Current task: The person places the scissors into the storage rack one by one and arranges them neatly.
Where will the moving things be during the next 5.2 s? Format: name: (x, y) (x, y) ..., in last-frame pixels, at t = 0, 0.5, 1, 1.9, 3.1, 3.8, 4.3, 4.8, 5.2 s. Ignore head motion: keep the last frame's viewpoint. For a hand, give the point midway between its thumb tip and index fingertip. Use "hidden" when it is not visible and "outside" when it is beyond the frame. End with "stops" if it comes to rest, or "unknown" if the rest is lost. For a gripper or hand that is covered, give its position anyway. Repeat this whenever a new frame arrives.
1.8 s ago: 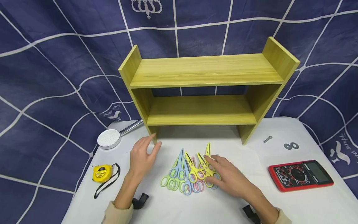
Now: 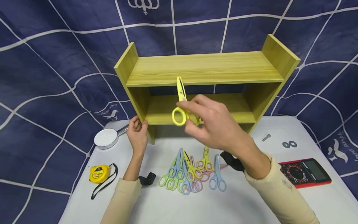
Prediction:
yellow scissors: (183, 105) (163, 78) (145, 68) stops
yellow scissors: (191, 169) (191, 169) (191, 169) (189, 165) (193, 172) (185, 107) (176, 84) (172, 69) (167, 68)
right hand: (181, 113) (157, 76) (139, 66) (185, 180) (192, 184) (180, 118) (178, 87) (168, 67) (166, 64)

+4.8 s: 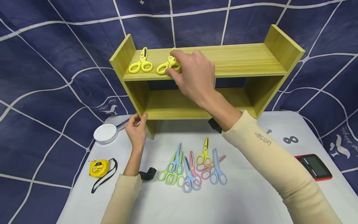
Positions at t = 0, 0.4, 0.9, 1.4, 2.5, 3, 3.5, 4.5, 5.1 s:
blue scissors: (190, 177) (190, 177) (190, 177) (188, 175) (192, 180) (195, 182) (196, 143) (204, 76) (194, 62)
right hand: (165, 61) (164, 57) (188, 109) (185, 187) (191, 189) (194, 195) (191, 155) (203, 77) (194, 58)

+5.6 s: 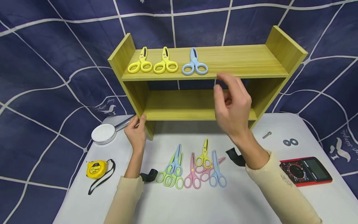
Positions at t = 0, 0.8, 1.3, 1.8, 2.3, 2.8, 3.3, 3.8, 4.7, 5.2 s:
yellow scissors: (204, 156) (204, 154) (205, 155) (205, 156) (206, 147) (230, 106) (230, 80) (225, 62) stops
right hand: (215, 79) (197, 162) (201, 164) (202, 165) (202, 159) (225, 119) (235, 85) (233, 57) (220, 140) (216, 188)

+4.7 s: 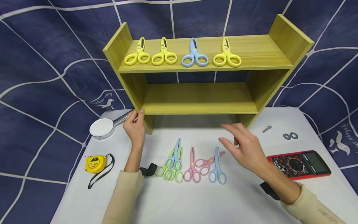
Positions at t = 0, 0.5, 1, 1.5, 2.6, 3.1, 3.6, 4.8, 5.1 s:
blue scissors: (217, 169) (218, 168) (219, 169) (221, 171) (259, 125) (269, 81) (261, 58) (258, 53) (258, 53)
right hand: (220, 135) (216, 183) (217, 183) (217, 184) (253, 137) (281, 88) (276, 55) (211, 149) (202, 168)

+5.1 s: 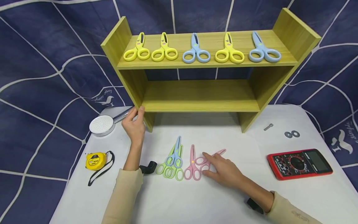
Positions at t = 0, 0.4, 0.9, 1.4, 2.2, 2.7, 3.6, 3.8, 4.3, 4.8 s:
pink scissors: (208, 161) (210, 160) (211, 163) (203, 159) (170, 118) (159, 99) stops
right hand: (202, 166) (205, 173) (208, 175) (199, 171) (167, 123) (154, 103) (166, 163) (165, 164) (169, 164) (170, 168)

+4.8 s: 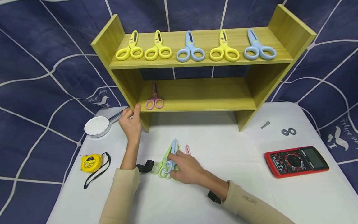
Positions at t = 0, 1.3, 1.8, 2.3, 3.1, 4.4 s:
blue scissors: (173, 158) (175, 100) stops
pink scissors: (188, 151) (188, 151) (188, 151) (185, 156) (186, 166) (193, 128)
right hand: (167, 168) (174, 103) (177, 106) (180, 166) (187, 177) (193, 140)

